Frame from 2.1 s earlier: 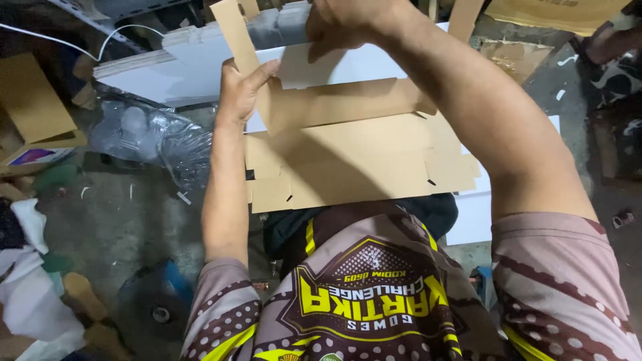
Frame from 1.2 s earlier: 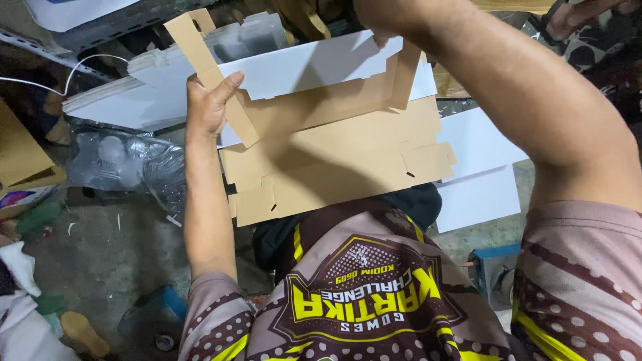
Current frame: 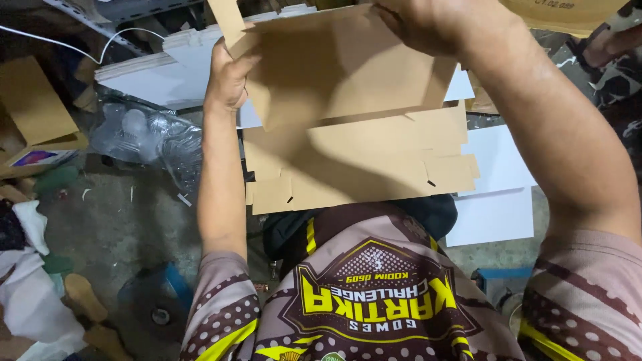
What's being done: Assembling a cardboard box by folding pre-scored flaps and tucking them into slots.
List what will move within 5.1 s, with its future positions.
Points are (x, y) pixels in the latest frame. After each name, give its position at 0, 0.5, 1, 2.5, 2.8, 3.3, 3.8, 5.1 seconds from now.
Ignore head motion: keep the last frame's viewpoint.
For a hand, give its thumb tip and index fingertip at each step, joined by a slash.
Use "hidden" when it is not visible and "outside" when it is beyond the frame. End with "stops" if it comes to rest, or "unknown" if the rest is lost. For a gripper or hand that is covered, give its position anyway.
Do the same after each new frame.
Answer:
brown and white die-cut cardboard box: (353, 118) (348, 117) (344, 119) (351, 121) (351, 122) (359, 120) (365, 120) (370, 122)
left hand: (263, 52)/(256, 27) (263, 33)/(266, 26) (267, 39)/(272, 32) (206, 25)/outside (301, 52)/(291, 36) (287, 49)/(287, 55) (303, 46)/(295, 52) (300, 45)/(294, 52)

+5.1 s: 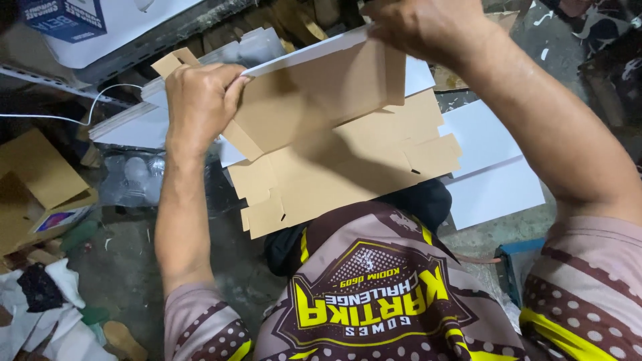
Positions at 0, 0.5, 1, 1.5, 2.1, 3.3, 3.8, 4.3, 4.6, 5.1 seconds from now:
brown and white die-cut cardboard box: (331, 130) (328, 130) (324, 129) (315, 132) (317, 131) (330, 125) stops
left hand: (245, 75)/(241, 83) (290, 68)/(275, 70) (311, 61)/(294, 67) (223, 102)/(227, 104) (205, 109)/(225, 89) (331, 64)/(329, 29) (338, 45)/(327, 15) (323, 12)/(308, 16) (330, 12)/(312, 15) unknown

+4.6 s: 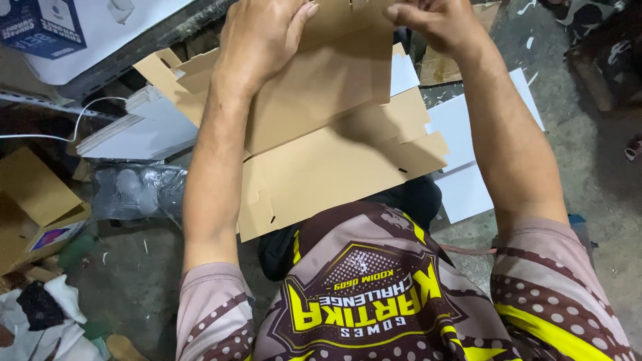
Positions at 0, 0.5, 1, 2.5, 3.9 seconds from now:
brown and white die-cut cardboard box: (319, 125) (320, 127) (321, 127) (304, 131) (279, 132)
right hand: (391, 12)/(400, 10) (390, 14)/(382, 28) (376, 42)/(382, 35) (374, 6)/(374, 9) (171, 77)/(171, 74)

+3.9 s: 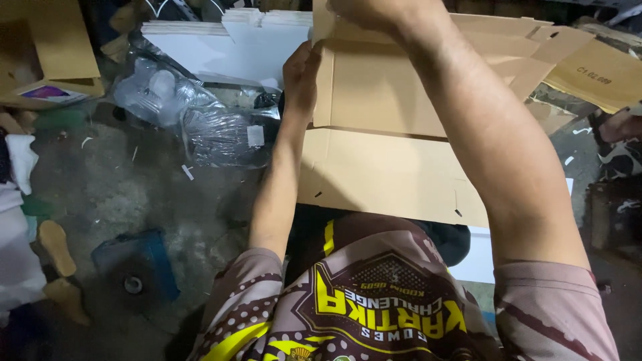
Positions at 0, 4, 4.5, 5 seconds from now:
brown and white die-cut cardboard box: (391, 125) (385, 129) (408, 132) (411, 132)
left hand: (320, 44)/(331, 40) (325, 81)/(332, 63) (331, 83)/(331, 57) (333, 53)/(343, 32)

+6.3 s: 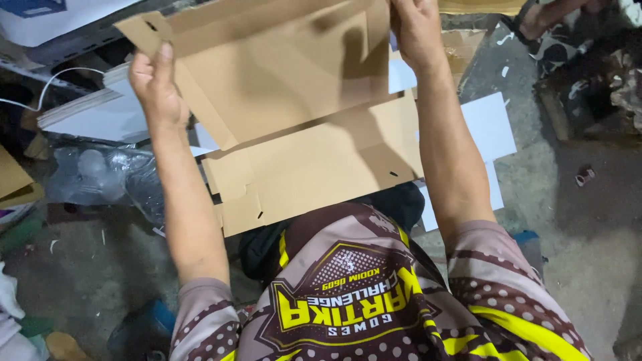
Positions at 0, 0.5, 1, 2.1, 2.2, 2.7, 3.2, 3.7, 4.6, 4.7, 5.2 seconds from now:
brown and white die-cut cardboard box: (306, 122) (300, 110) (295, 100) (296, 118) (298, 116) (299, 117) (300, 117) (300, 117) (290, 111) stops
right hand: outside/(396, 3) (381, 170)/(371, 147) (355, 185)/(339, 168) (363, 36)/(368, 38) (361, 37)/(366, 36) (374, 44)/(377, 48) (362, 74)/(364, 83) (356, 80)/(356, 90) (358, 82)/(355, 83) (359, 82)/(356, 84) (397, 92)/(410, 101)

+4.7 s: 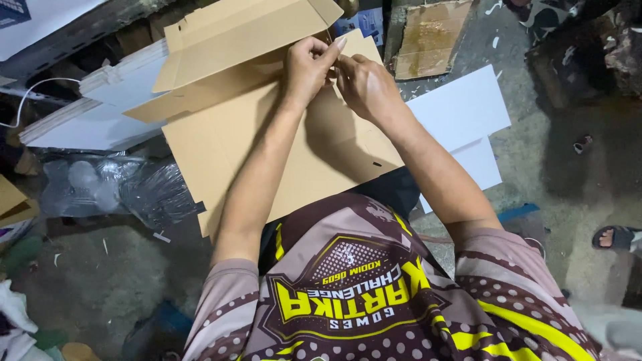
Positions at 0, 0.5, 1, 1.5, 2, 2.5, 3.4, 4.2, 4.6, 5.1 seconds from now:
brown and white die-cut cardboard box: (271, 108) (270, 108) (270, 103) (259, 99) (259, 98) (254, 102) (247, 102) (256, 103) stops
left hand: (343, 41)/(328, 59) (340, 40)/(324, 60) (342, 38)/(325, 57) (342, 40)/(325, 58) (343, 40)/(324, 59) (331, 38)/(323, 48) (327, 31)/(317, 42) (362, 52)/(333, 63) (370, 62)/(337, 76) (368, 63)/(337, 74)
right hand: (340, 70)/(337, 72) (380, 78)/(395, 86) (405, 148)/(406, 155) (387, 92)/(391, 98) (368, 102)/(368, 112) (360, 89)/(376, 107) (351, 88)/(363, 102) (355, 97)/(370, 115) stops

